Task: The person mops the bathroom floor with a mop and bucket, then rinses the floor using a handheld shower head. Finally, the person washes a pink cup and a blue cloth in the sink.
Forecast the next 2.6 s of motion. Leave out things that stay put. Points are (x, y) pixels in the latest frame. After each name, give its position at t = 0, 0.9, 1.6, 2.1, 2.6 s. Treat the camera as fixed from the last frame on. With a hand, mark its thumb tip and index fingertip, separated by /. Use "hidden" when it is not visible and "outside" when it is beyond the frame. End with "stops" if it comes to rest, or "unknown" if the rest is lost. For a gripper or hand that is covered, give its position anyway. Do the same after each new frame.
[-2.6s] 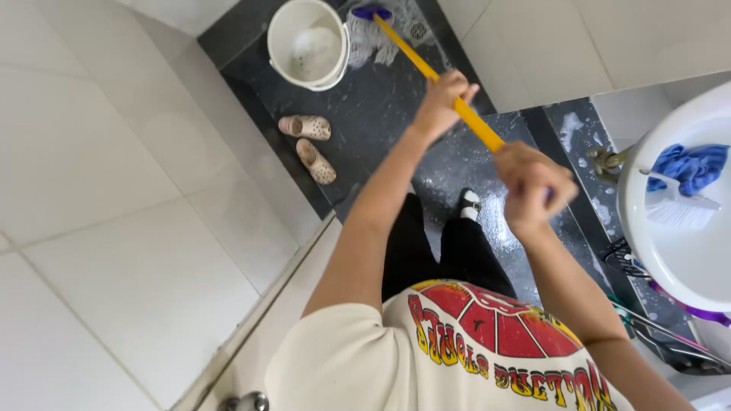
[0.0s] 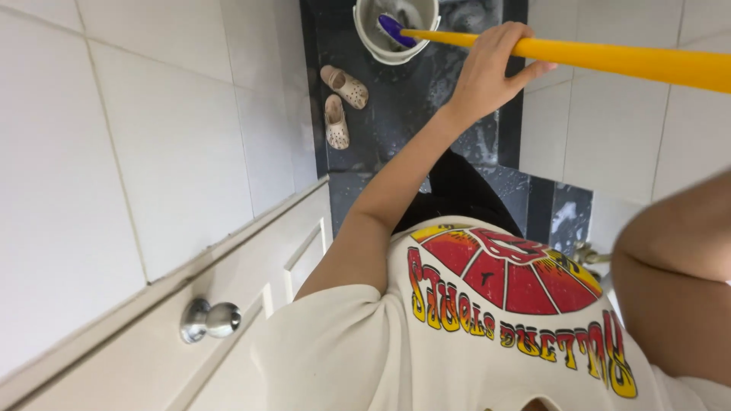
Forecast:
string mop with yellow handle: (463, 40) outside outside outside outside
left hand: (554, 78)/(531, 49) outside outside outside outside
right hand: outside/(729, 93) outside outside outside outside

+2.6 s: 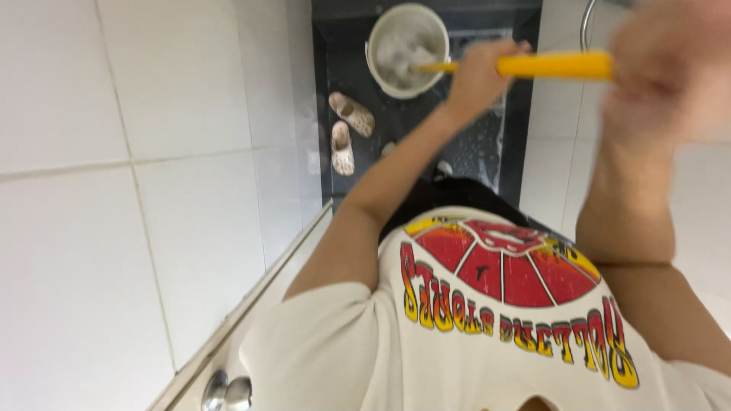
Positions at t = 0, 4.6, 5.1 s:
string mop with yellow handle: (445, 67) outside (484, 7)
left hand: (531, 48)/(514, 62) (512, 33)/(513, 16) (541, 51)/(542, 30)
right hand: (637, 52)/(629, 65) outside (575, 19)/(528, 11)

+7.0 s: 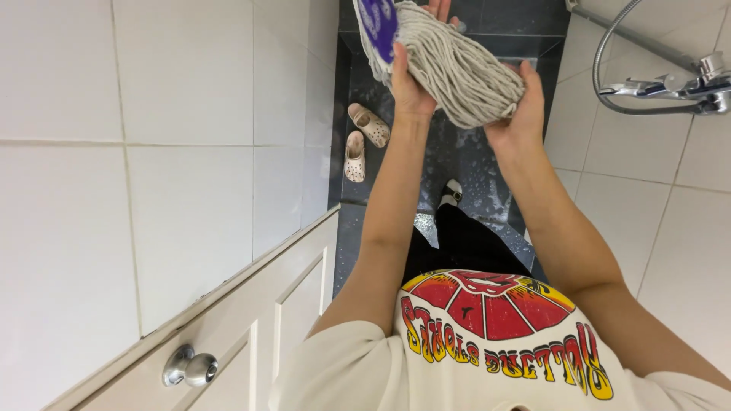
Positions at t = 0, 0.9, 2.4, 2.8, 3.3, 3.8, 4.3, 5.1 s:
string mop with yellow handle: (428, 51) (405, 56) (443, 52) (437, 70) (447, 65) (449, 76) (443, 66) (461, 56)
left hand: (399, 51)/outside (422, 54)/(430, 46) (411, 77)/(395, 62) (414, 118)/(482, 102) (453, 45)/(498, 33) (467, 57)/(476, 67) (475, 39)/(484, 62) (482, 45)/(513, 35)
right hand: (528, 64)/(508, 67) (476, 114)/(472, 90) outside outside (599, 48)/(593, 57) (435, 190)/(429, 184) (454, 174)/(436, 175) (562, 65)/(501, 61)

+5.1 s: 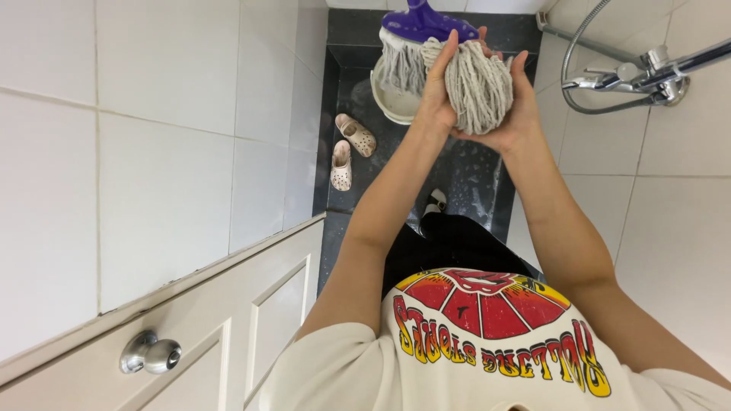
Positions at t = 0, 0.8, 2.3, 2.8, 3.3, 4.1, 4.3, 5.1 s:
string mop with yellow handle: (436, 48) (438, 49) (408, 99) (361, 101) (381, 165) (449, 248) (472, 236) (433, 203)
left hand: (456, 38)/(484, 30) (467, 59)/(472, 72) (436, 148)/(432, 132) (367, 130)/(352, 124) (405, 182)/(391, 143) (474, 215)/(457, 220) (495, 202)/(476, 207) (435, 220)/(427, 220)
right hand: (528, 53)/(474, 53) (432, 138)/(437, 134) unknown

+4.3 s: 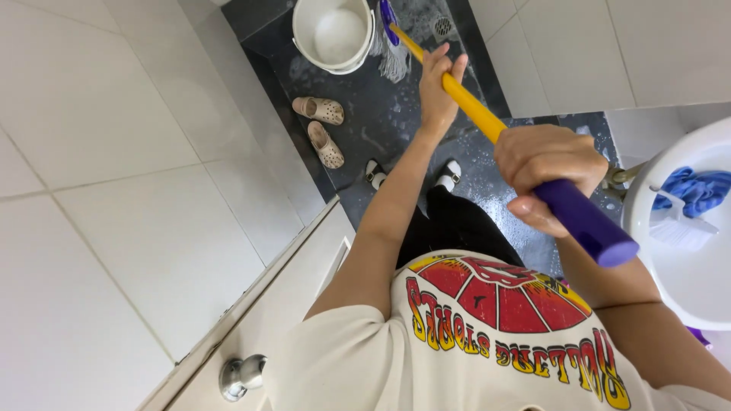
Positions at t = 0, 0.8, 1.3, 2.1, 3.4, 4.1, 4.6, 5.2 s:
string mop with yellow handle: (455, 89) (406, 95) (460, 103) (437, 107) (464, 109) (463, 108) (451, 110) (490, 169)
left hand: (467, 58)/(453, 78) (423, 117)/(416, 123) (487, 112)/(470, 116) (465, 82)/(454, 96) (480, 110)/(467, 116) (483, 90)/(471, 102) (478, 115)/(461, 119) (525, 159)/(494, 170)
right hand: (508, 197)/(524, 190) (394, 222)/(409, 218) (470, 214)/(487, 224) (461, 225)/(484, 249) (469, 187)/(482, 208) (496, 244)/(505, 270) (469, 189)/(474, 207) (560, 311)/(562, 316)

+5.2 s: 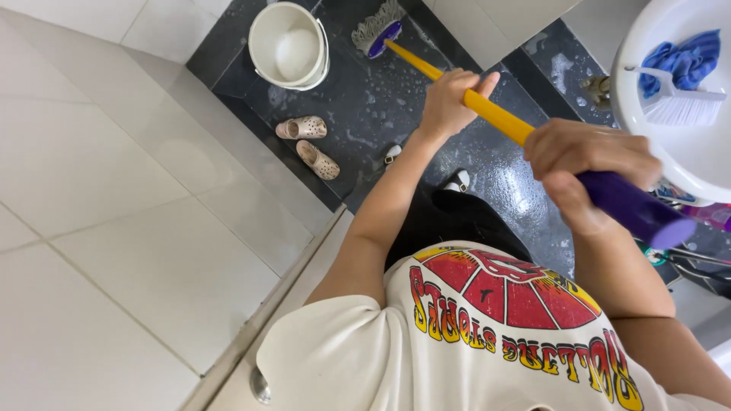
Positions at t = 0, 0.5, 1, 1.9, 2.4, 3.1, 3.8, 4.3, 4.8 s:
string mop with yellow handle: (451, 87) (447, 124) (463, 154) (444, 217) (464, 214) (438, 150) (405, 109) (408, 95) (395, 77)
left hand: (495, 79)/(469, 103) (508, 149)/(485, 171) (535, 177)/(509, 183) (509, 243)/(481, 252) (526, 266)/(508, 273) (496, 184)/(480, 195) (461, 147)/(449, 162) (459, 109)/(445, 122) (435, 93)/(429, 100)
right hand: (542, 165)/(555, 181) (526, 242)/(516, 222) (555, 244)/(535, 233) (485, 301)/(488, 303) (515, 328)/(521, 326) (479, 235)/(491, 236) (444, 194)/(450, 196) (439, 152)/(445, 154) (412, 125)/(424, 132)

